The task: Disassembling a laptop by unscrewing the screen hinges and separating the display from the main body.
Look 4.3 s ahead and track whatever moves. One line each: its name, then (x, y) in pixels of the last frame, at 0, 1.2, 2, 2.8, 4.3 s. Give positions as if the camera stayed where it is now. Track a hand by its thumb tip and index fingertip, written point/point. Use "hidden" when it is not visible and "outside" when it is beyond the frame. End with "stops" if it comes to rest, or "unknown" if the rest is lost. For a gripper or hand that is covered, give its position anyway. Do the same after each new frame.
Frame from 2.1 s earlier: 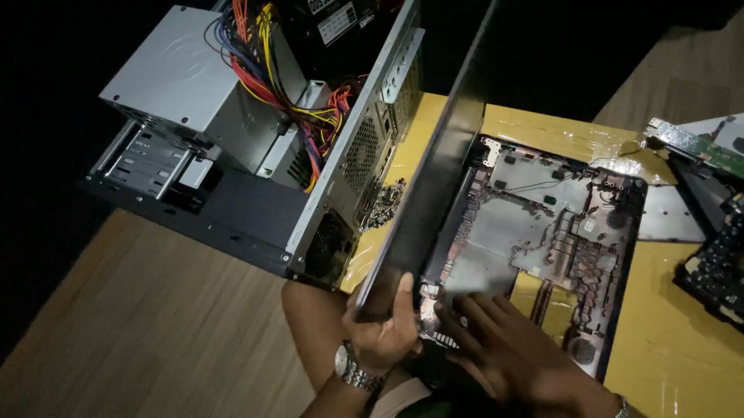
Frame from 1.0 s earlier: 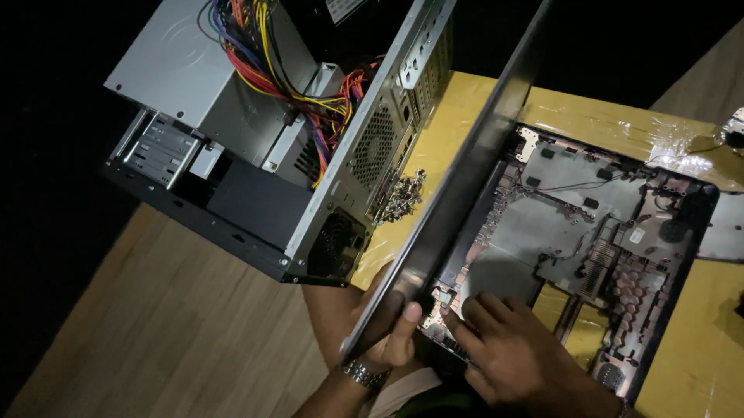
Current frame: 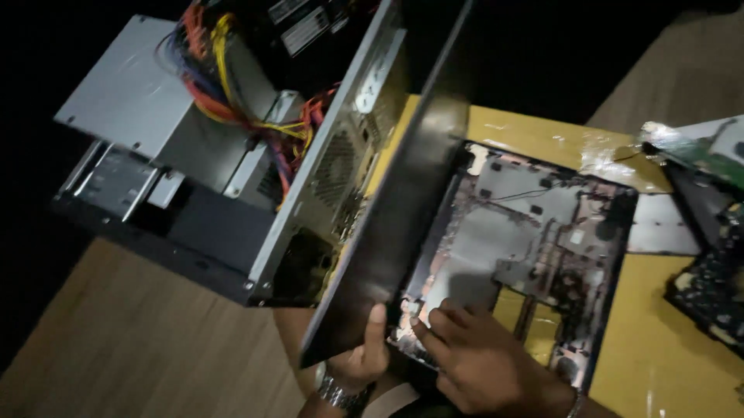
black laptop display panel: (395, 197) (389, 196) (420, 189) (417, 187) (391, 201)
left hand: (379, 309)/(368, 298) (382, 293)/(363, 280) (364, 306)/(388, 297) (393, 308)/(390, 296) (391, 318)/(380, 274)
right hand: (438, 375)/(411, 323) (497, 180)/(469, 151) (469, 232)/(454, 203) (445, 385)/(411, 332) (456, 357)/(431, 323)

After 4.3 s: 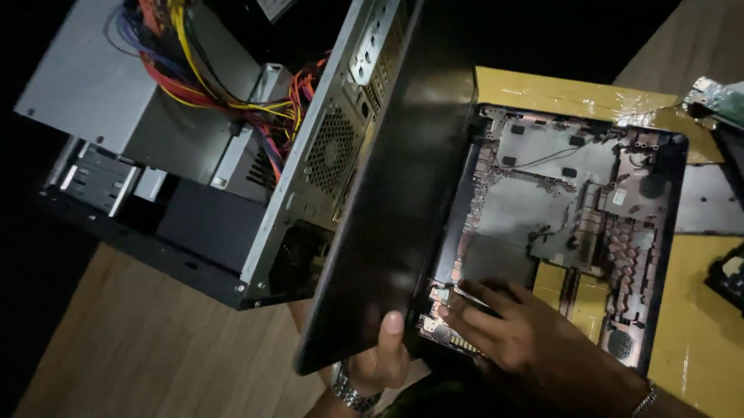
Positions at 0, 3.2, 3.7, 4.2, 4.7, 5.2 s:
black laptop display panel: (398, 186) hidden hidden (389, 182) (410, 182) (409, 175)
right hand: (471, 348)/(444, 314) outside outside outside (453, 338)/(465, 341) (437, 328)/(440, 337)

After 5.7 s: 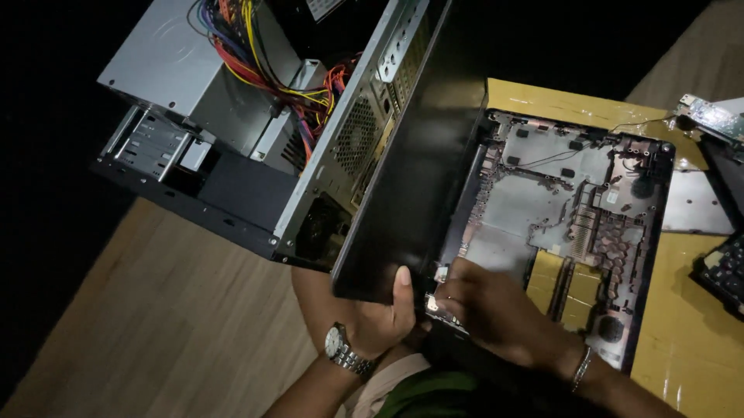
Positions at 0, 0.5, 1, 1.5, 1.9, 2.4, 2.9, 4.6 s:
left hand: (407, 274)/(406, 255) (409, 273)/(416, 280) (410, 274)/(402, 265) (409, 274)/(418, 277) (409, 275)/(410, 283) (410, 272)/(417, 267) (412, 275)/(402, 262) (417, 277)/(418, 271)
right hand: (441, 310)/(442, 310) (449, 309)/(442, 310) (446, 306)/(442, 311) (454, 313)/(441, 313) (448, 317)/(441, 320) (446, 299)/(448, 309) (462, 310)/(467, 310) (706, 387)/(738, 360)

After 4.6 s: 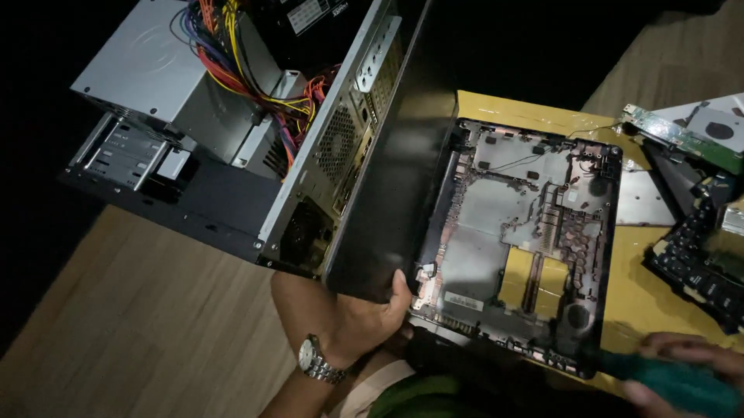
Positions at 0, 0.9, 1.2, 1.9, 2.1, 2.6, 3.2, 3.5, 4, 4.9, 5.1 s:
green-handled screwdriver: (634, 369) (527, 366) (534, 368) (552, 338) (547, 333) (546, 331) (547, 332) (546, 333) (551, 338) (549, 349) (549, 349)
left hand: (400, 279)/(401, 272) (409, 302)/(377, 264) (410, 310)/(370, 286) (412, 304)/(422, 284) (413, 306)/(421, 285) (414, 308)/(422, 290) (422, 316)/(424, 290) (427, 318)/(420, 297) (420, 310)/(421, 299) (416, 311)/(422, 296) (411, 313)/(422, 298)
right hand: (664, 367)/(689, 340) (553, 350)/(514, 336) (552, 351)/(518, 333) (556, 358)/(587, 329) (564, 340)/(589, 331) (557, 336)/(584, 327) (562, 336)/(585, 328) (560, 339)/(585, 326) (575, 340)/(569, 329) (553, 389)/(590, 354) (604, 334)/(546, 326)

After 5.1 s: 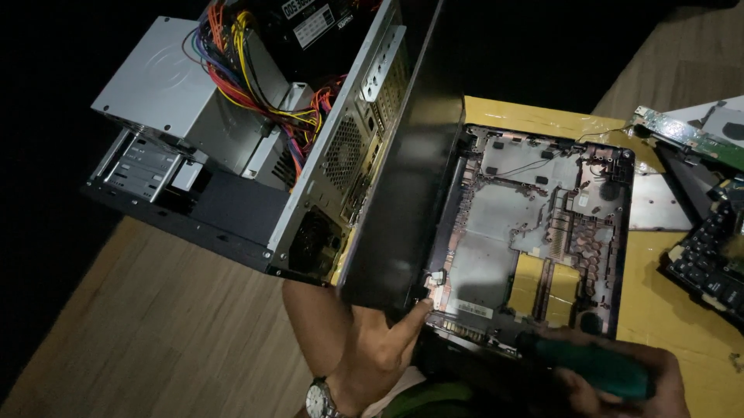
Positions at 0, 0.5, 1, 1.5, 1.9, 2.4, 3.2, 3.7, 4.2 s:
green-handled screwdriver: (560, 353) (568, 342) (551, 333) (520, 319) (508, 317) (486, 319) hidden hidden hidden
left hand: (418, 317)/(428, 301) (424, 316)/(436, 295) (409, 314)/(410, 287) (409, 310)/(401, 282) (409, 311)/(404, 281) (408, 311)/(404, 285) (410, 317)/(402, 284) (408, 318)/(368, 316) (408, 317)/(364, 318)
right hand: (617, 338)/(557, 330) (619, 332)/(557, 324) (607, 315)/(586, 326) (522, 333)/(557, 299) (505, 329)/(535, 300) (516, 388)/(493, 303) (418, 316)/(410, 267) (419, 321)/(389, 279) (406, 330)/(388, 275)

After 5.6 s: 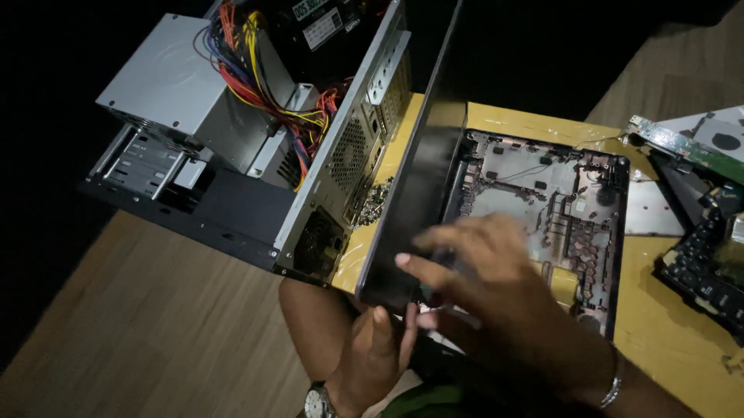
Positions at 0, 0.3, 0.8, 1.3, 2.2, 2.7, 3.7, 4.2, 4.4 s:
green-handled screwdriver: hidden hidden hidden hidden (437, 295) (445, 305) (431, 305) (435, 311) (430, 313)
left hand: (411, 315)/(376, 317) (411, 324)/(377, 318) (414, 320)/(376, 318) (415, 319)/(374, 315) (412, 317)/(377, 306) (419, 324)/(351, 293) (422, 330)/(353, 286) (417, 321)/(392, 328) (408, 327)/(391, 312)
right hand: (415, 316)/(406, 262) (414, 311)/(425, 280) (429, 312)/(430, 267) (418, 317)/(409, 293) (419, 310)/(415, 259) (415, 322)/(453, 310) (412, 332)/(428, 278) (409, 330)/(416, 283) (409, 329)/(410, 290)

